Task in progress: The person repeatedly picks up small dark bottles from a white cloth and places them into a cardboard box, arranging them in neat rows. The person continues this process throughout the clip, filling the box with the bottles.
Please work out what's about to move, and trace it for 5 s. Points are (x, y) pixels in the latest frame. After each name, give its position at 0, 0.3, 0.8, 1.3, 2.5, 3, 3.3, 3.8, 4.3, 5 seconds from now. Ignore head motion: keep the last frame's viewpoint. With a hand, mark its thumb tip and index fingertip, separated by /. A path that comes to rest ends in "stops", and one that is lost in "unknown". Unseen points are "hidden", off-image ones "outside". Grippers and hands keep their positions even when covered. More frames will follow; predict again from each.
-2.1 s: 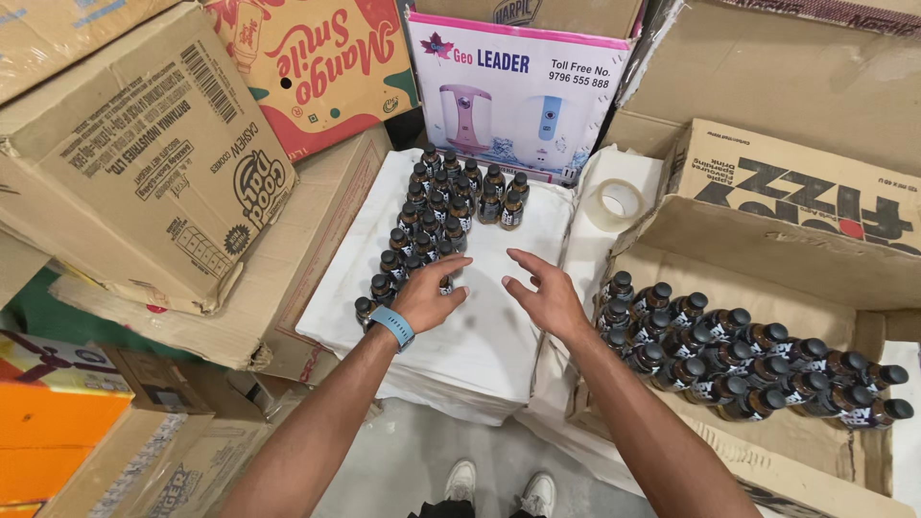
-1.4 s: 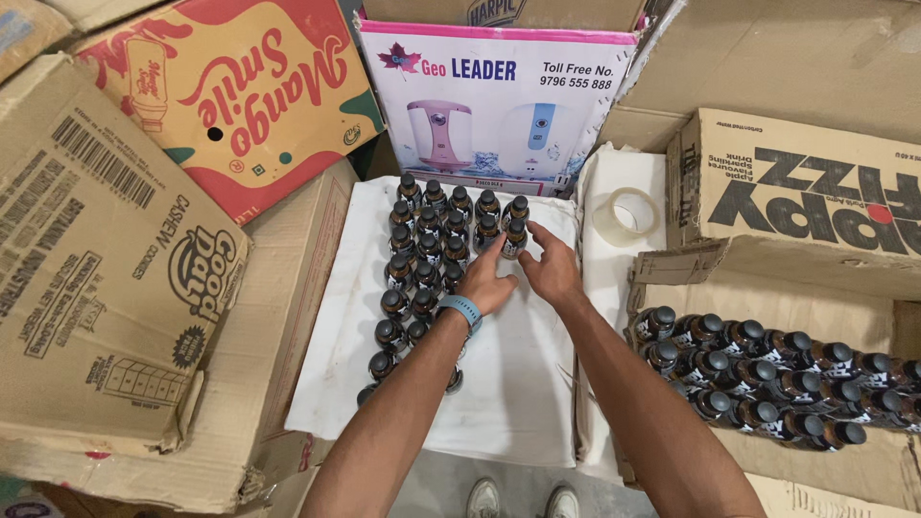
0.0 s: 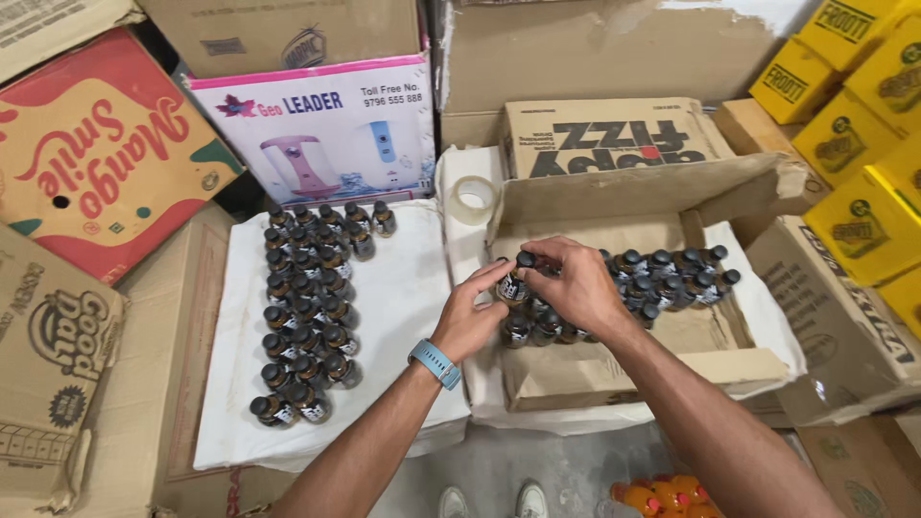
small dark bottle with black cap: (514, 283) (633, 299) (707, 316) (670, 322) stops
small dark bottle with black cap: (361, 242) (361, 242) (361, 242) (361, 242) (361, 242) (361, 242) (361, 242) (357, 243) (364, 253) (411, 280)
left hand: (502, 309)/(515, 259) (615, 323)/(638, 270) (690, 335)/(708, 304) (664, 336)/(680, 309) (484, 346)/(478, 300) (366, 333)/(356, 289) (348, 271)/(332, 251) (310, 209)/(329, 224) (319, 219)/(351, 240) (394, 249)/(409, 248)
right hand: (527, 273)/(525, 244) (647, 291)/(648, 262) (723, 317)/(718, 288) (682, 326)/(674, 305) (527, 310)/(513, 278) (399, 303)/(396, 262) (367, 272)/(368, 239) (345, 240)/(339, 216) (356, 252)/(345, 237) (410, 274)/(405, 243)

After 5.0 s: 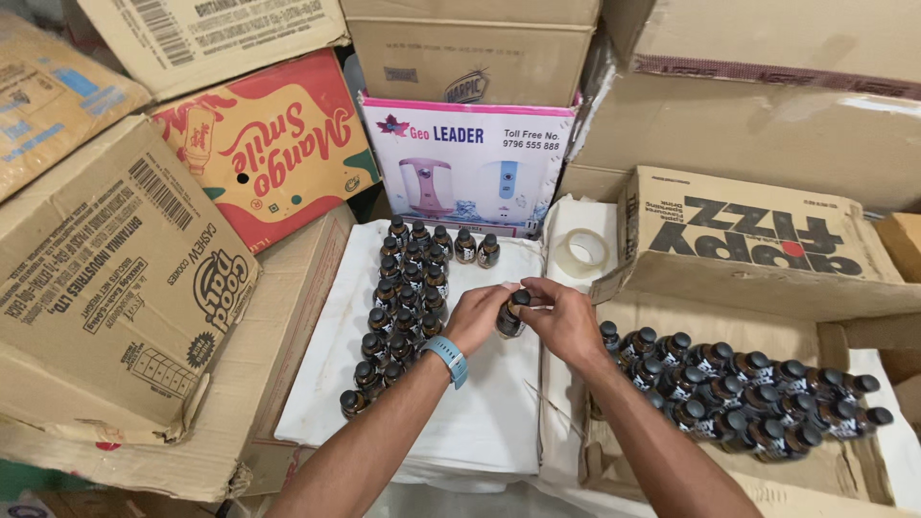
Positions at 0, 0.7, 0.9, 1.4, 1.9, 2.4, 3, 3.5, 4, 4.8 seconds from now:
small dark bottle with black cap: (512, 314) (743, 398) (807, 425) (835, 443) (792, 436) (819, 443) (828, 452) stops
left hand: (515, 283)/(527, 285) (794, 400)/(789, 375) (886, 438)/(859, 404) (898, 459)/(905, 417) (852, 474)/(859, 444) (830, 441)/(849, 402) (621, 384)/(624, 339) (495, 317)/(497, 278) (480, 269)/(474, 242) (491, 272)/(488, 247)
right hand: (525, 311)/(525, 279) (792, 416)/(795, 376) (860, 453)/(864, 413) (892, 470)/(890, 432) (850, 462)/(842, 429) (892, 453)/(884, 418) (693, 399)/(692, 347) (537, 316)/(541, 276) (490, 266)/(498, 242) (487, 263)/(491, 253)

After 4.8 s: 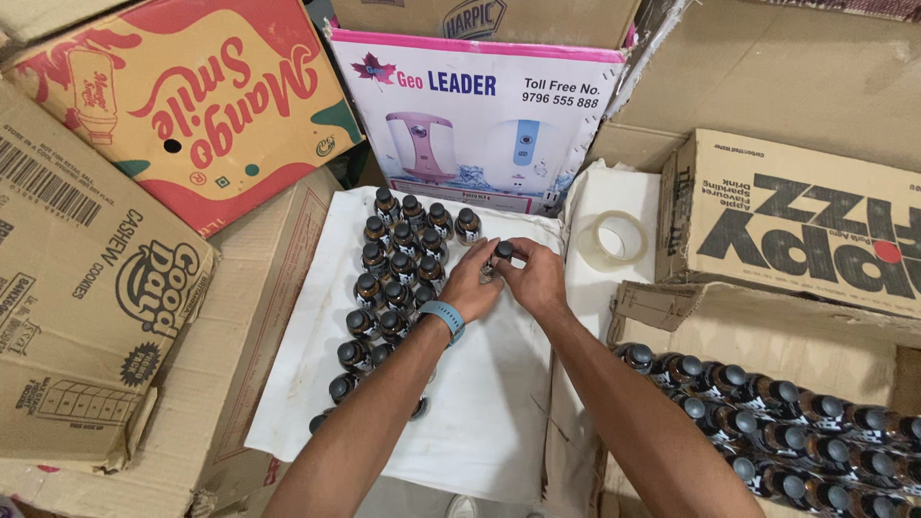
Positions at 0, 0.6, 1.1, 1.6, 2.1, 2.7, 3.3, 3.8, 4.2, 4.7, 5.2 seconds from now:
small dark bottle with black cap: (497, 260) (583, 365) (876, 487) outside outside outside outside outside outside stops
open cardboard box: (770, 410) (770, 410) (770, 410) (770, 410) (770, 410) (770, 410) (770, 410) (770, 410) (801, 446) (790, 436) (811, 462)
left hand: (498, 275)/(497, 238) (611, 412)/(621, 351) outside outside outside outside outside outside outside outside outside
right hand: (495, 259)/(499, 244) (602, 391)/(603, 356) outside outside outside outside outside outside outside outside outside

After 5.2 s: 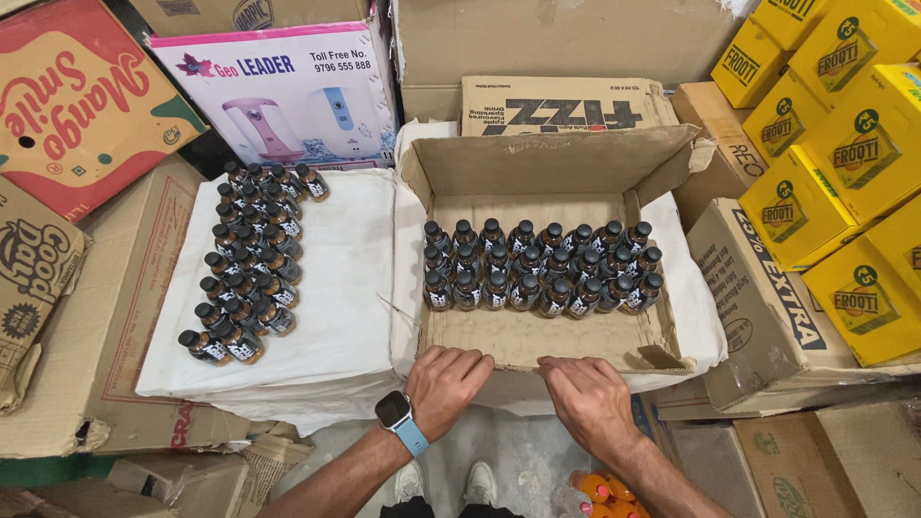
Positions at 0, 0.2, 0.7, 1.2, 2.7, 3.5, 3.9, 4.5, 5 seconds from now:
small dark bottle with black cap: (275, 318) (275, 318) (275, 318) (275, 318) (289, 313) (437, 303) (440, 315) stops
left hand: (474, 363)/(486, 360) (473, 362)/(486, 357) (471, 356)/(474, 323) (378, 343)/(382, 301) (263, 343)/(261, 302) (403, 316)/(420, 288) (403, 336)/(420, 300) (400, 330)/(414, 296) (304, 329)/(309, 294)
right hand: (553, 373)/(543, 372) (551, 372)/(543, 371) (527, 352)/(527, 330) (435, 333)/(425, 295) (274, 312)/(268, 292) (421, 302)/(418, 278) (430, 318)/(421, 301) (422, 302)/(414, 290) (322, 296)/(315, 281)

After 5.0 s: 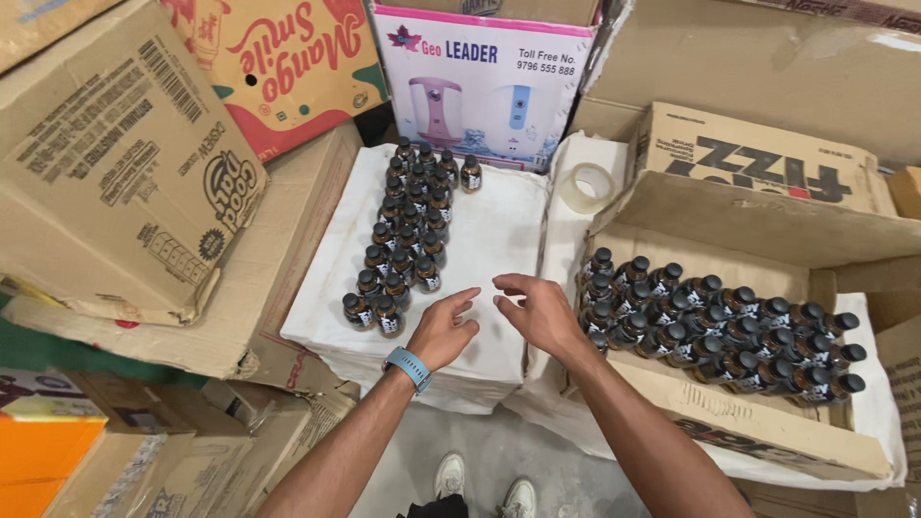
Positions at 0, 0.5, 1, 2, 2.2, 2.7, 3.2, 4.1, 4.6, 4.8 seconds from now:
small dark bottle with black cap: (427, 273) (420, 271) (444, 288) (647, 349) (638, 354) (620, 362) (605, 370) stops
left hand: (473, 326)/(477, 291) (431, 291)/(414, 258) (441, 301)/(441, 262) (614, 358)/(620, 316) (606, 377)/(603, 332) (600, 387)/(597, 332) (596, 392)/(599, 333) (597, 388)/(597, 332) (601, 383)/(605, 329) (597, 373)/(608, 332)
right hand: (502, 300)/(493, 281) (423, 271)/(414, 252) (442, 285)/(437, 267) (649, 361)/(645, 336) (639, 369)/(636, 346) (620, 373)/(615, 353) (620, 385)/(607, 362) (612, 377)/(598, 362) (619, 376)/(611, 371) (627, 380)/(615, 366)

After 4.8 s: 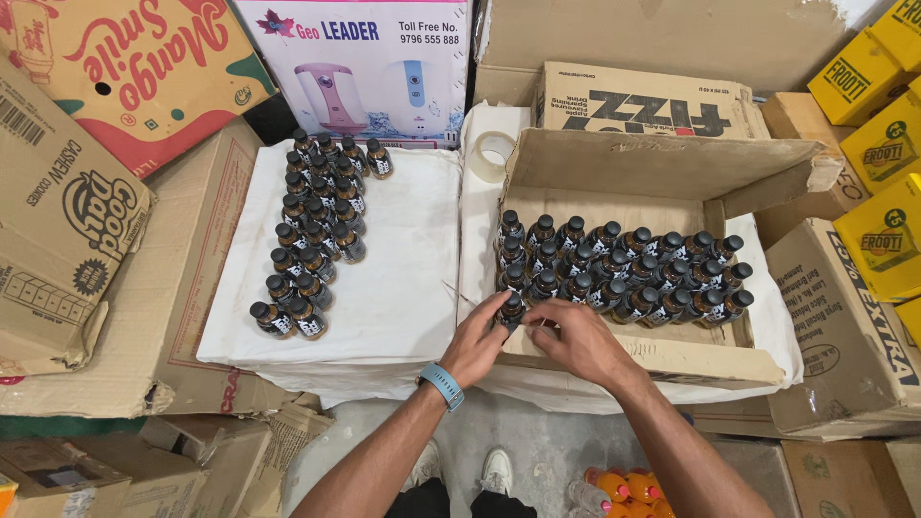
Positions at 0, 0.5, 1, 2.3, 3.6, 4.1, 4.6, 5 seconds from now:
small dark bottle with black cap: (348, 243) (348, 243) (348, 243) (392, 248) (548, 299) (550, 306) (540, 311) (532, 315)
left hand: (504, 331)/(513, 291) (477, 323)/(481, 281) (364, 294)/(354, 257) (372, 260)/(381, 221) (534, 270)/(544, 292) (536, 287)/(534, 321) (443, 275)/(456, 243) (326, 274)/(332, 245)
right hand: (533, 332)/(524, 322) (523, 305)/(511, 289) (386, 267)/(380, 244) (379, 241)/(382, 215) (553, 319)/(543, 296) (560, 313)/(547, 292) (483, 260)/(474, 228) (360, 267)/(351, 240)

